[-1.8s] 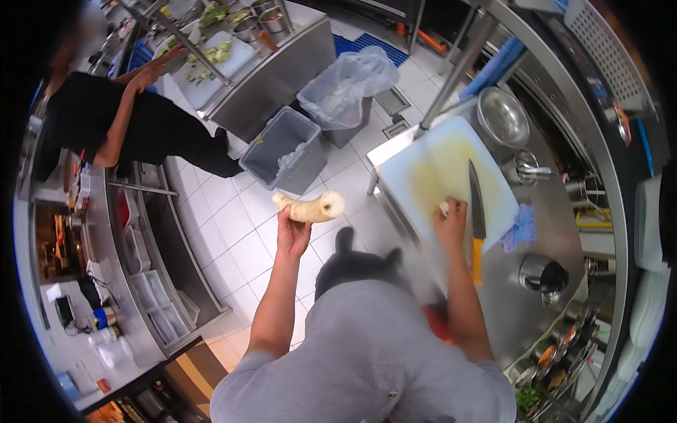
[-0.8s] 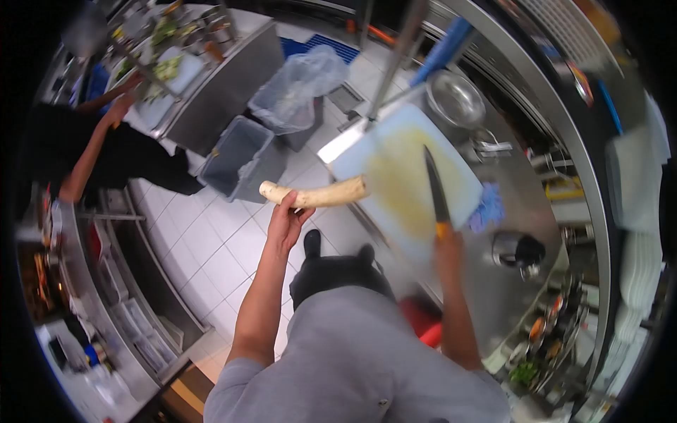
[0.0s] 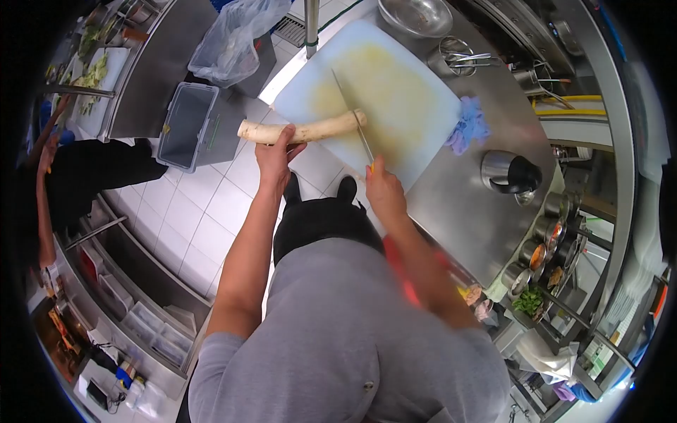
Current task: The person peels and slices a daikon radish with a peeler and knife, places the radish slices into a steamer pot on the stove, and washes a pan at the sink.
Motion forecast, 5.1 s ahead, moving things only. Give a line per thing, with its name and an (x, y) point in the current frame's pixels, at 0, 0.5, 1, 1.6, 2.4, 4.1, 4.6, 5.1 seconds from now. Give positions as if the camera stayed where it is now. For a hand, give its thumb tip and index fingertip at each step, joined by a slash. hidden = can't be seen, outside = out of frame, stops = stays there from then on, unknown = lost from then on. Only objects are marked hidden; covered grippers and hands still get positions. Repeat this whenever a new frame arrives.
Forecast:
long white daikon radish: (304, 133) (263, 160) (188, 207) (164, 214) hidden (326, 323) (352, 353) hidden
small radish end piece: hidden (371, 120) (358, 116) hidden hidden hidden hidden hidden
chef's knife with orange handle: (358, 127) (419, 120) (432, 144) stops
left hand: (290, 128)/(285, 130) (239, 158)/(249, 154) (159, 214)/(178, 198) (142, 219)/(158, 202) (391, 287)/(373, 278) (340, 324)/(331, 313) (375, 346)/(364, 343) (412, 364)/(403, 363)
right hand: (368, 171)/(379, 167) (410, 158)/(422, 149) (351, 121)/(361, 98) (215, 191)/(215, 174) (401, 317)/(397, 314) (382, 376)/(379, 373) (355, 380)/(353, 377) (476, 377)/(477, 376)

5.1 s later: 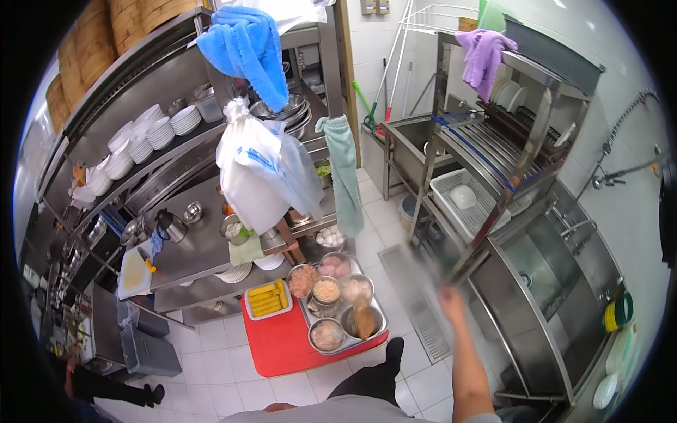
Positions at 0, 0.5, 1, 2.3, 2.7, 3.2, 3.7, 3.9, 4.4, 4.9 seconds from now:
long white daikon radish: hidden hidden hidden (427, 395) outside outside outside outside (103, 380) (85, 352)
metal vegetable peeler: hidden hidden (289, 69) (358, 58) (339, 174) (313, 377) outside (165, 421) (129, 370) (77, 334)
left hand: (305, 382)/(299, 389) (334, 320)/(328, 330) (315, 281)/(313, 295) (413, 396)/(419, 398) outside outside outside outside (97, 380)/(102, 376) (79, 354)/(83, 348)
right hand: (439, 297)/(443, 295) (380, 115)/(376, 117) (289, 77)/(288, 77) (360, 49)/(363, 49) (375, 254)/(378, 256) (296, 382)/(303, 386) outside outside (125, 371)/(130, 372) (81, 335)/(75, 332)

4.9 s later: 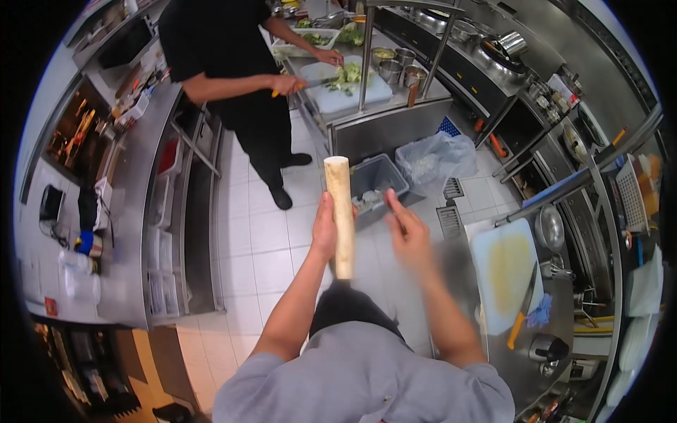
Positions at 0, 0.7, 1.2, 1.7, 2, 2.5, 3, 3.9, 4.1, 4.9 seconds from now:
long white daikon radish: (343, 217) (370, 105) (379, 94) (376, 93) (376, 82) (360, 61) (352, 77) (367, 84) (367, 76) (364, 91)
metal vegetable peeler: (389, 201) (381, 69) (384, 58) (382, 57) (382, 65) (379, 101) (385, 90) (370, 69) (377, 84) (368, 57)
left hand: (323, 192)/(348, 195) (363, 86)/(371, 93) (370, 76)/(374, 83) (367, 73)/(372, 80) (367, 62)/(372, 71) (349, 44)/(357, 52) (337, 58)/(345, 63) (352, 63)/(356, 65) (352, 57)/(356, 61) (347, 68)/(353, 72)
right hand: (392, 218)/(393, 193) (388, 88)/(383, 65) (394, 77)/(389, 55) (389, 75)/(387, 54) (391, 83)/(388, 61) (387, 116)/(383, 94) (392, 104)/(388, 86) (382, 86)/(375, 65) (388, 102)/(382, 80) (383, 73)/(374, 54)

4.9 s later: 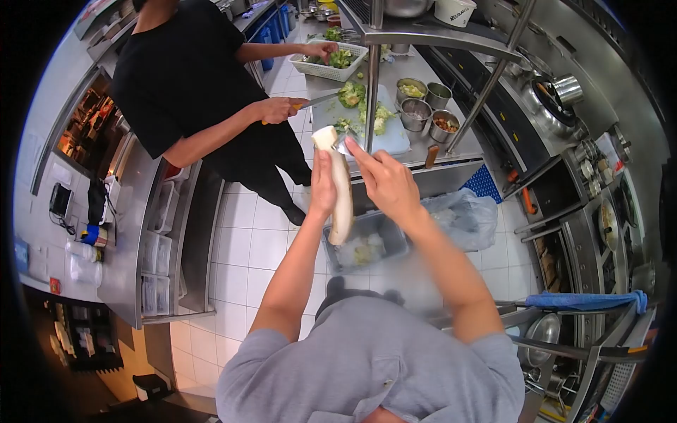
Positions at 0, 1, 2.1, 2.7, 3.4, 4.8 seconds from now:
long white daikon radish: (341, 185) (311, 158) (330, 188) (309, 159) (324, 189) (310, 192)
metal vegetable peeler: (345, 143) (345, 230) (326, 132) (355, 227) (318, 140) (303, 141)
left hand: (318, 151)/(335, 149) (273, 137)/(293, 133) (309, 152)/(329, 151) (268, 136)/(295, 135) (297, 157)/(321, 157) (283, 155)/(303, 157)
right hand: (365, 169)/(353, 141) (357, 245)/(350, 224) (351, 157)/(330, 132) (365, 246)/(358, 228) (343, 164)/(322, 140) (329, 160)/(308, 136)

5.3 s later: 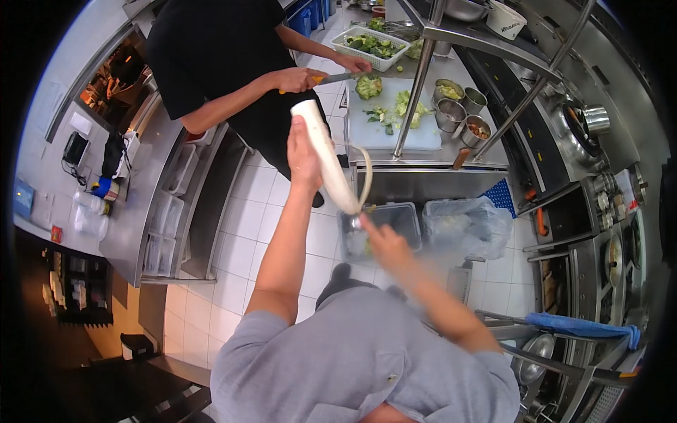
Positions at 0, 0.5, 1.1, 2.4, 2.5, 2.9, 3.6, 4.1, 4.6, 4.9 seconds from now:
long white daikon radish: (326, 159) (324, 166) (332, 176) (333, 165) (336, 165) (339, 167) (333, 149) (328, 150) (309, 141) (307, 137)
metal vegetable peeler: (360, 219) (378, 179) (335, 117) (363, 123) (352, 109) (348, 105) (362, 199) (366, 138) (361, 213) (375, 191)
left hand: (291, 118)/(318, 118) (298, 125)/(318, 123) (309, 128)/(330, 134) (309, 134)/(331, 133) (313, 133)/(332, 129) (319, 130)/(338, 127) (314, 113)/(330, 119) (308, 115)/(325, 118) (280, 106)/(294, 106) (277, 106)/(296, 107)
right hand: (375, 237)/(365, 216) (388, 196)/(383, 178) (355, 147)/(341, 118) (376, 154)/(376, 123) (370, 144)/(365, 113) (361, 141)/(352, 111) (380, 222)/(369, 197) (378, 167)/(369, 140) (382, 230)/(365, 209) (387, 211)/(380, 189)

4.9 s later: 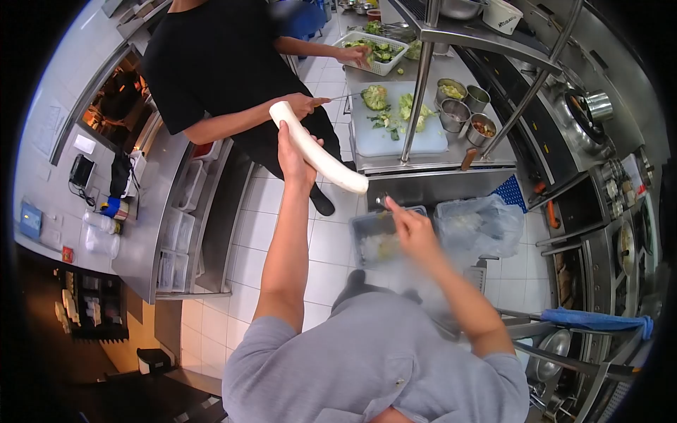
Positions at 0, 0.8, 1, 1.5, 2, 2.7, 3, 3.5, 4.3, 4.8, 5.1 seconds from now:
long white daikon radish: (312, 151) (309, 160) (316, 160) (319, 159) (327, 165) (358, 171) (363, 169) (366, 160) (350, 157) (350, 169) (354, 165)
metal vegetable peeler: (384, 201) (386, 200) (386, 196) (378, 205) (396, 171) (363, 114) (369, 110) (370, 118) (388, 142) (349, 109) (360, 111)
left hand: (280, 122)/(298, 122) (277, 125)/(294, 131) (284, 128)/(301, 132) (288, 128)/(301, 132) (302, 127)/(320, 126) (339, 126)/(357, 134) (345, 122)/(363, 131) (343, 111)/(362, 120) (329, 113)/(343, 111) (325, 120)/(348, 123) (331, 116)/(350, 117)
right hand: (398, 220)/(389, 198) (400, 218)/(392, 201) (399, 211)/(394, 193) (394, 230)/(376, 212) (402, 188)/(398, 168) (383, 146)/(371, 115) (386, 142)/(377, 111) (385, 154)/(377, 123) (401, 168)/(396, 141) (368, 142)/(354, 112) (381, 145)/(367, 113)

